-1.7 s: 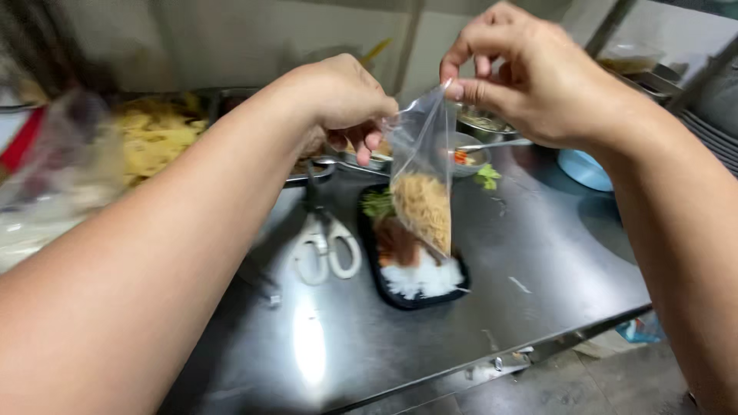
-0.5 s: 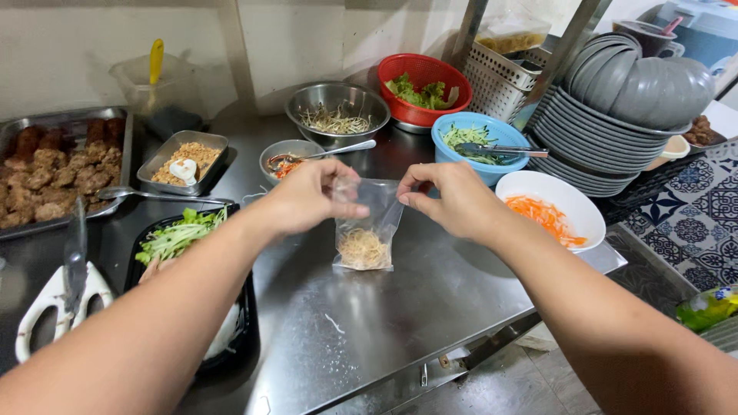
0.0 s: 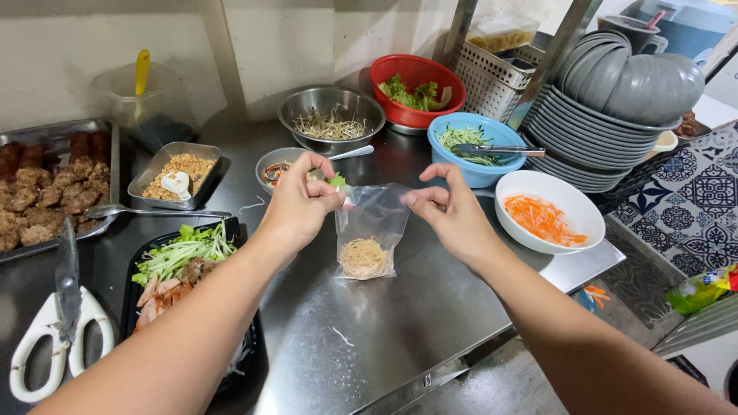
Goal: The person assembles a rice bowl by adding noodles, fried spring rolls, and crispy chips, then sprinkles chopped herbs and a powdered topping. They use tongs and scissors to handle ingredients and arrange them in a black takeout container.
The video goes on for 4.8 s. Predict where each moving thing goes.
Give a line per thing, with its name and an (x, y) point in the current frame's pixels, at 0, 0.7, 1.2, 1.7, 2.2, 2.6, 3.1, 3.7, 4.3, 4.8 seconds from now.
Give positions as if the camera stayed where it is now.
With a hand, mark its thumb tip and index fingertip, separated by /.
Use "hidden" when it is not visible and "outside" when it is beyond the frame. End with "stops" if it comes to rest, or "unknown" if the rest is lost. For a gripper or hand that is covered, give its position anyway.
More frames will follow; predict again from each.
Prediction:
small clear plastic bag of tan shreds: (368, 239) (358, 234) (318, 242) (329, 242) (325, 242) (319, 242) (311, 241) (311, 250) (309, 263) (302, 273)
left hand: (340, 195)/(331, 176) (329, 189)/(312, 177) (279, 192)/(293, 191) (305, 206)/(307, 205) (301, 204)/(304, 203) (300, 203)/(307, 200) (298, 214)/(302, 204) (289, 208)/(291, 208) (290, 234)/(290, 225) (301, 240)/(303, 230)
right hand: (413, 202)/(425, 181) (391, 213)/(397, 201) (351, 208)/(345, 195) (360, 218)/(363, 209) (355, 211)/(357, 206) (351, 209)/(342, 204) (331, 220)/(336, 213) (336, 223)/(337, 209) (337, 238)/(334, 225) (328, 218)/(320, 214)

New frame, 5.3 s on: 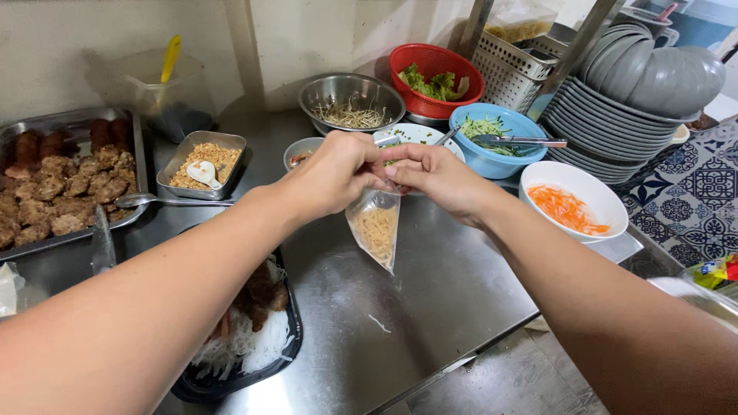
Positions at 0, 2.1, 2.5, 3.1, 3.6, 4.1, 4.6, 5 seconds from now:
small clear plastic bag of tan shreds: (376, 227) (366, 221) (373, 185) (409, 202) (339, 179) (478, 182) (457, 120) (366, 204)
yellow rubber band: hidden hidden hidden hidden hidden (489, 104) (389, 106) (368, 166)
left hand: (382, 186)/(381, 174) (365, 179)/(359, 177) (372, 136)/(363, 132) (407, 138)/(406, 128) (338, 123)/(336, 116) (465, 70)/(447, 70) (423, 49)/(421, 57) (350, 149)/(353, 153)

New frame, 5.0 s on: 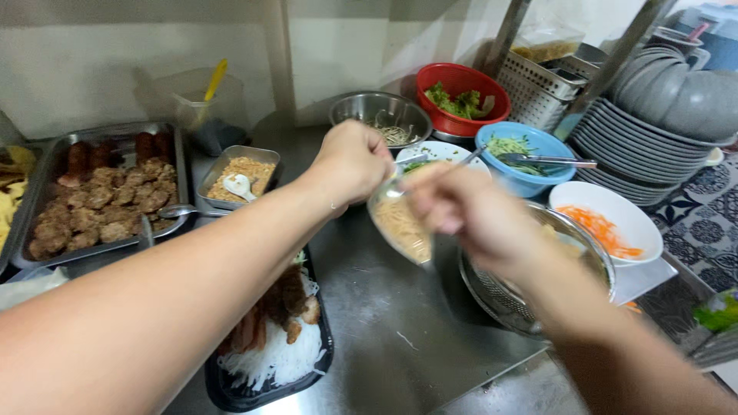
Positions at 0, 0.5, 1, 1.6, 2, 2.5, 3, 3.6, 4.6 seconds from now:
small clear plastic bag of tan shreds: (401, 221) (391, 244) (395, 235) (396, 251) (379, 266) (387, 205) (395, 197) (402, 186) (327, 219)
yellow rubber band: (407, 188) (390, 219) (389, 216) hidden hidden hidden hidden hidden (306, 171)
left hand: (387, 170)/(390, 174) (390, 201)/(392, 200) (387, 211)/(386, 211) (397, 212)/(390, 215) (382, 242)/(379, 245) (394, 222)/(393, 190) (406, 186)/(405, 175) (400, 178)/(404, 167) (311, 172)/(311, 165)
right hand: (442, 176)/(418, 188) (395, 234)/(379, 223) (408, 243)/(417, 239) (418, 222)/(399, 201) (384, 257)/(381, 246) (406, 215)/(408, 196) (415, 184)/(429, 171) (439, 163)/(404, 155) (346, 240)/(342, 211)

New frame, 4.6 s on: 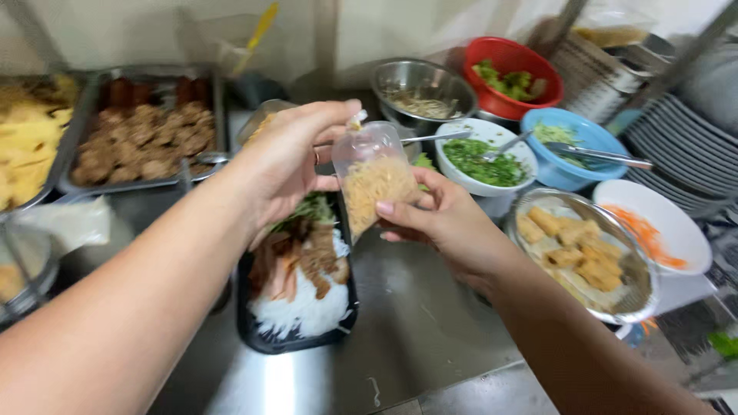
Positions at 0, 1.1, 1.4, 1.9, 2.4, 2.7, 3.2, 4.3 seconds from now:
small clear plastic bag of tan shreds: (374, 179) (228, 313) (257, 306) (162, 369) stops
black takeout container with noodles and meat: (297, 267) (347, 245) (363, 231) (363, 231) (363, 231) (363, 231) (345, 269) (364, 246)
long metal tongs: hidden outside outside outside outside (29, 171) (702, 340) (560, 316)
yellow rubber band: (355, 123) hidden hidden (180, 315) stops
left hand: (360, 126)/(359, 120) (249, 282)/(237, 257) (273, 271)/(249, 243) (132, 202)/(127, 201) outside outside (301, 247)/(284, 253) (364, 297)/(346, 282)
right hand: (387, 206)/(383, 175) (418, 262)/(413, 263) (455, 223)/(455, 217) (294, 178)/(297, 157) outside (91, 243)/(96, 246) (733, 412)/outside (623, 401)/(621, 370)

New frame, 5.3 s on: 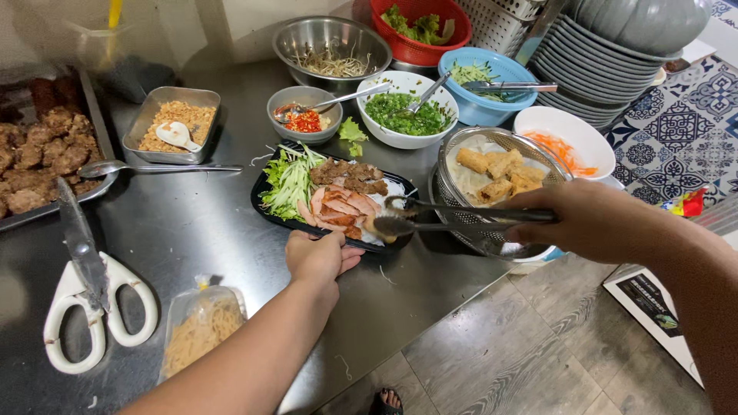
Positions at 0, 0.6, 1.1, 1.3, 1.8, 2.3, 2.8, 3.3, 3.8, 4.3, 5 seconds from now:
long metal tongs: (467, 217) (470, 214) (453, 229) (484, 215) (583, 177) (592, 155) (478, 202) (477, 198) (464, 189) (581, 138) (601, 139)
fried spring roll piece: hidden hidden hidden hidden (495, 191) (489, 173) (385, 209) (388, 212) (380, 216) stops
left hand: (340, 234)/(325, 232) (341, 235)/(326, 231) (341, 233)/(325, 233) (341, 234)/(328, 237) (338, 238)/(335, 232) (339, 237)/(336, 230) (340, 236)/(339, 230) (341, 232)/(333, 239) (339, 233)/(334, 237) (337, 233)/(338, 241) (322, 238)/(327, 246)
right hand: (503, 237)/(497, 216) (503, 239)/(508, 219) (493, 254)/(496, 225) (549, 245)/(551, 219) (658, 193)/(633, 161) (636, 167)/(625, 147) (526, 214)/(520, 198) (529, 203)/(518, 195) (504, 194)/(519, 201) (612, 164)/(607, 142) (648, 159)/(629, 127)

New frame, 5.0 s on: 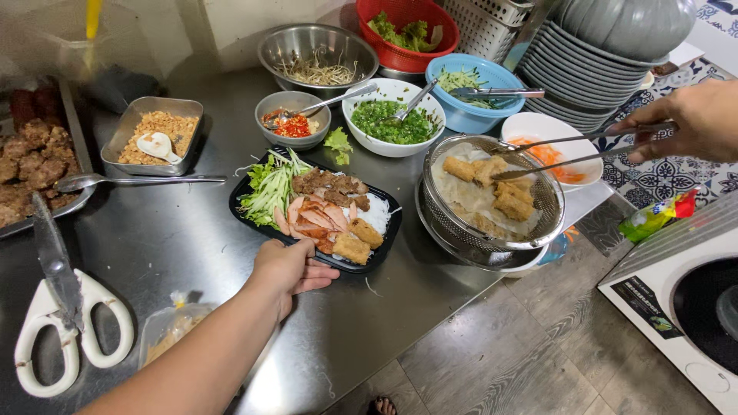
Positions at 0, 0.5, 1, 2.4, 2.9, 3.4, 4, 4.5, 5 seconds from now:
black takeout container with noodles and meat: (316, 209) (314, 211) (314, 209) (313, 208) (307, 212) (311, 208) (309, 209) (301, 206) (299, 204)
long metal tongs: (582, 149) (569, 141) (601, 144) (451, 222) (440, 185) (416, 188) (518, 184) stops
fried spring roll piece: (490, 169) (491, 172) (498, 163) (365, 222) stops
left hand: (311, 249)/(317, 256) (310, 248)/(314, 257) (311, 248)/(316, 255) (310, 245)/(314, 249) (289, 242)/(282, 251) (282, 245)/(282, 245) (276, 241)/(273, 242) (252, 239)/(244, 227) (67, 249)/(80, 239)
right hand: (627, 168)/(609, 137) (618, 146)/(603, 117) (619, 157)/(599, 131) (495, 245)/(495, 232) (478, 212)/(487, 214) (447, 205)/(458, 203) (551, 221)/(563, 208) (390, 180)/(389, 163) (354, 173)/(352, 187)

